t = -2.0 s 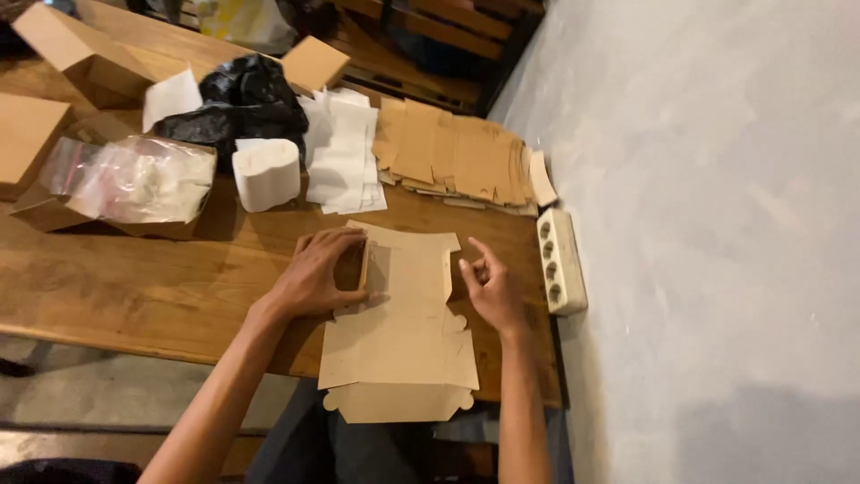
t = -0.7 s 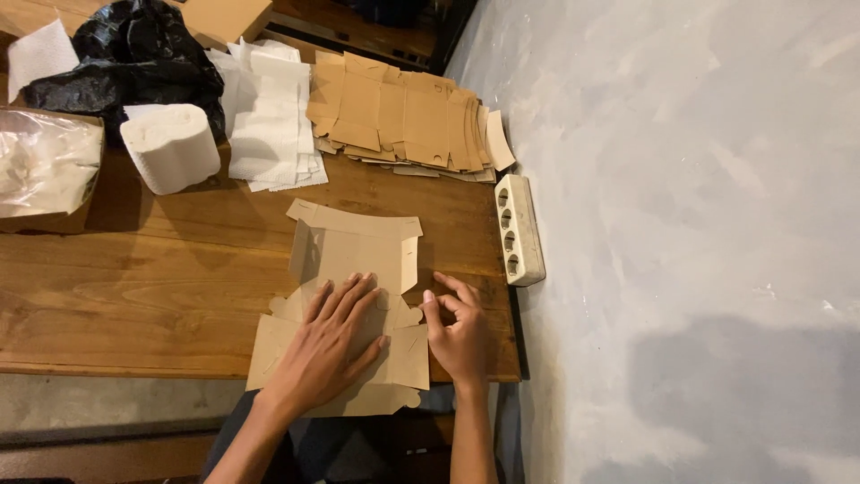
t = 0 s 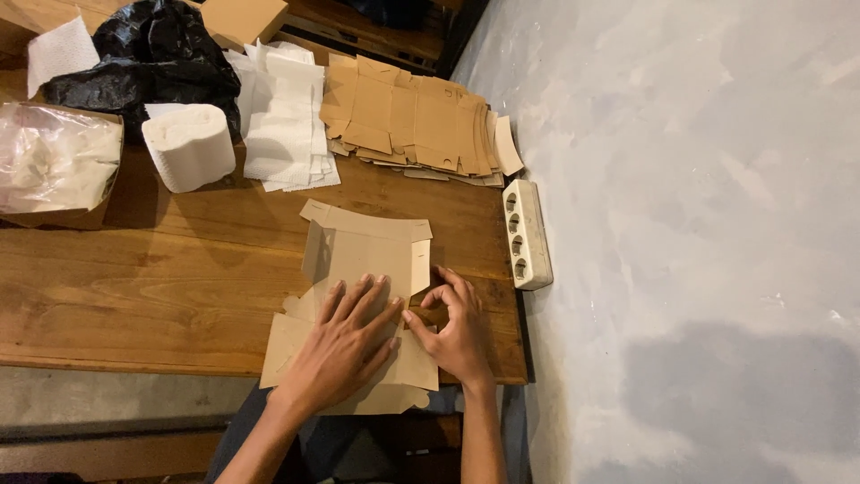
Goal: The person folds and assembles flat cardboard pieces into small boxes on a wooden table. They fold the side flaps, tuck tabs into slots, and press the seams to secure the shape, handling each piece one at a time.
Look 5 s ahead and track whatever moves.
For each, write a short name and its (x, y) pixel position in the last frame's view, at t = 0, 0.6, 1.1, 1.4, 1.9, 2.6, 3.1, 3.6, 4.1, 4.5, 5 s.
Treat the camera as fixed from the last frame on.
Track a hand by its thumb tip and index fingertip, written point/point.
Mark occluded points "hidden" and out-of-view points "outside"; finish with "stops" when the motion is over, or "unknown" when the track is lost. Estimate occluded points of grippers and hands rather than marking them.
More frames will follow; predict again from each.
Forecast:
right hand: (406, 313)/(425, 312) (408, 296)/(433, 281) (403, 313)/(439, 260) (409, 296)/(439, 260) (406, 303)/(436, 265) (406, 321)/(438, 266) (411, 300)/(439, 263) (402, 321)/(434, 263) (409, 299)/(436, 262) (400, 318)/(426, 265) (378, 340)/(380, 313)

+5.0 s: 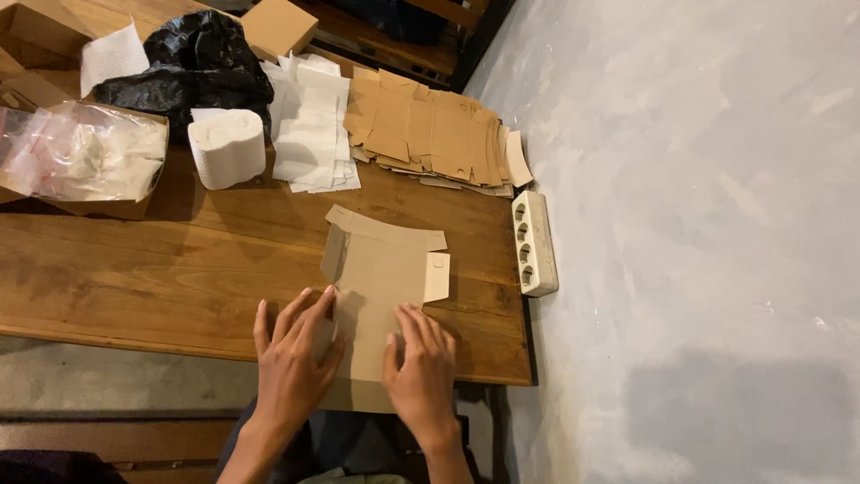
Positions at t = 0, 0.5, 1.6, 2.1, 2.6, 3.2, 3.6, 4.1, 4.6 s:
left hand: (341, 335)/(331, 291) (353, 340)/(358, 303) (344, 300)/(319, 273) (344, 295)/(330, 253) (342, 290)/(334, 253) (340, 305)/(338, 259) (344, 287)/(337, 256) (342, 304)/(339, 261) (341, 293)/(336, 256)
right hand: (392, 334)/(394, 309) (364, 336)/(381, 297) (371, 303)/(390, 278) (356, 306)/(381, 269) stops

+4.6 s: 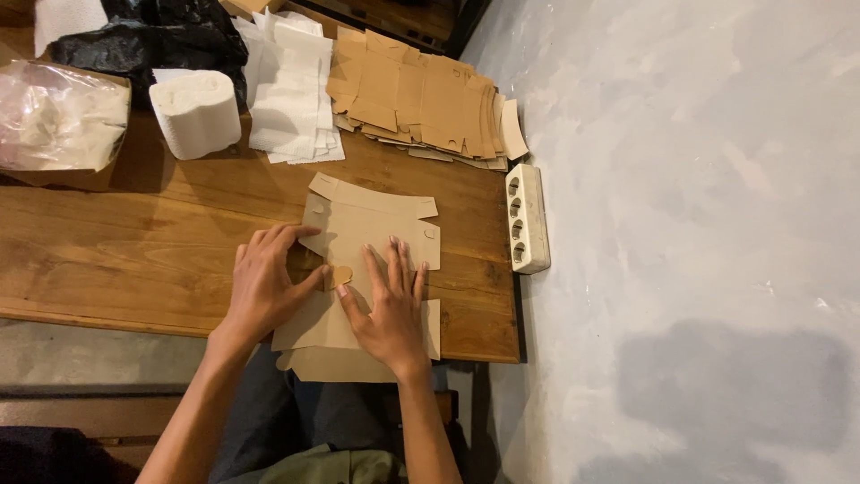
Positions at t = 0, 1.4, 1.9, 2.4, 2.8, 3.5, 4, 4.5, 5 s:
flat brown cardboard box blank: (364, 280) (363, 281) (364, 280) (363, 281) (364, 281) (366, 283) (389, 324) (356, 272) (354, 274)
left hand: (321, 270)/(316, 232) (324, 278)/(321, 236) (323, 264)/(318, 237) (325, 283)/(326, 245) (322, 271)/(323, 243) (315, 291)/(326, 268) (312, 301)/(308, 286) (309, 263)/(301, 258) (391, 320)/(386, 266)
right hand: (335, 286)/(363, 248) (335, 287)/(362, 249) (337, 287)/(364, 251) (353, 284)/(367, 258) (358, 284)/(367, 260) (433, 305)/(409, 282) (460, 308)/(458, 299) (413, 273)/(419, 270) (399, 278)/(394, 272)

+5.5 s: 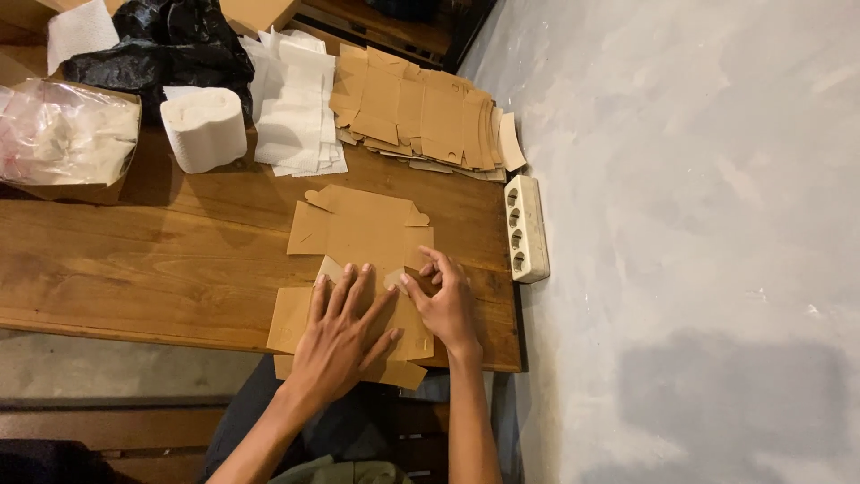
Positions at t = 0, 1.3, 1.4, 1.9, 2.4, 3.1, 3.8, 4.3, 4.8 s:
left hand: (397, 332)/(395, 286) (395, 333)/(395, 284) (396, 332)/(396, 284) (396, 332)/(395, 284) (397, 331)/(394, 286) (394, 333)/(394, 283) (395, 331)/(392, 286) (323, 287)/(327, 258) (315, 282)/(315, 274)
right hand: (403, 277)/(417, 253) (404, 264)/(425, 242) (403, 264)/(425, 243) (404, 285)/(415, 256) (402, 260)/(426, 241) (404, 287)/(415, 257) (404, 282)/(411, 259) (349, 303)/(362, 262) (330, 306)/(331, 267)

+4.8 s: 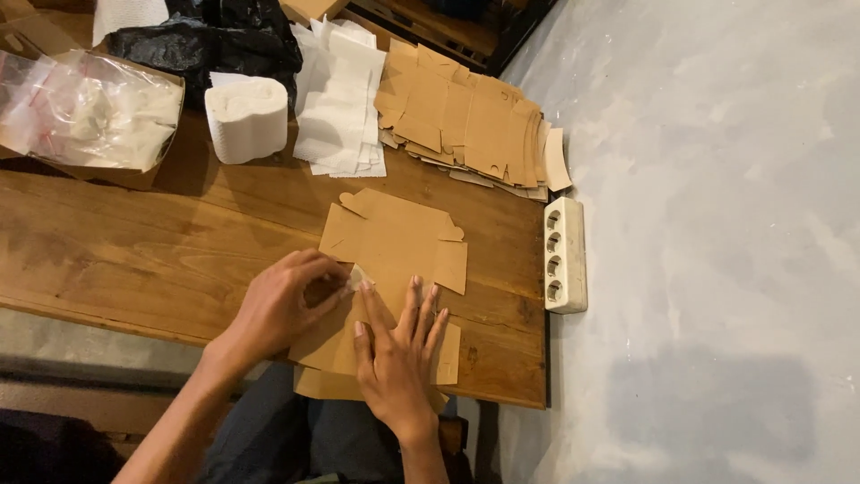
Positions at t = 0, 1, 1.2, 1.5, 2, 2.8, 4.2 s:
left hand: (343, 293)/(344, 284) (338, 292)/(335, 277) (344, 283)/(336, 271) (348, 269)/(334, 257) (342, 292)/(330, 278) (346, 276)/(342, 267) (345, 276)/(340, 271)

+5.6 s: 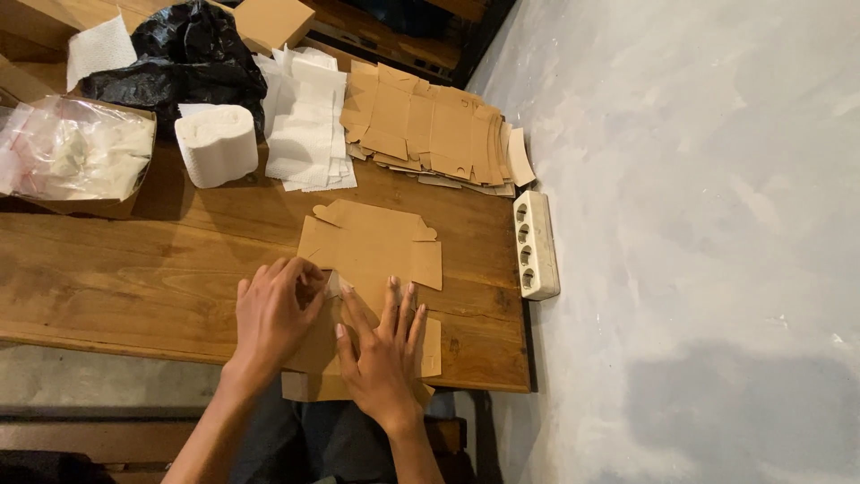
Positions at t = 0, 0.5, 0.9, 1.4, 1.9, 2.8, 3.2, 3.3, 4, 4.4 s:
flat brown cardboard box blank: (364, 298) (364, 297) (365, 298) (366, 303) (364, 295) (351, 297) (445, 281) (451, 320) (405, 325) (398, 323)
left hand: (320, 291)/(315, 284) (322, 286)/(316, 278) (325, 278)/(321, 270) (350, 309)/(323, 285) (328, 295)/(323, 281) (329, 275)/(337, 259) (410, 343)/(436, 349) (411, 370)/(438, 369) (368, 352)/(367, 347) (375, 336)/(384, 329)
right hand: (340, 326)/(343, 284) (340, 326)/(343, 284) (339, 326)/(344, 284) (371, 321)/(392, 289) (417, 310)/(421, 290) (416, 310)/(408, 300) (444, 301)/(435, 284) (456, 299)/(447, 281) (502, 301)/(473, 290) (452, 316)/(451, 291)

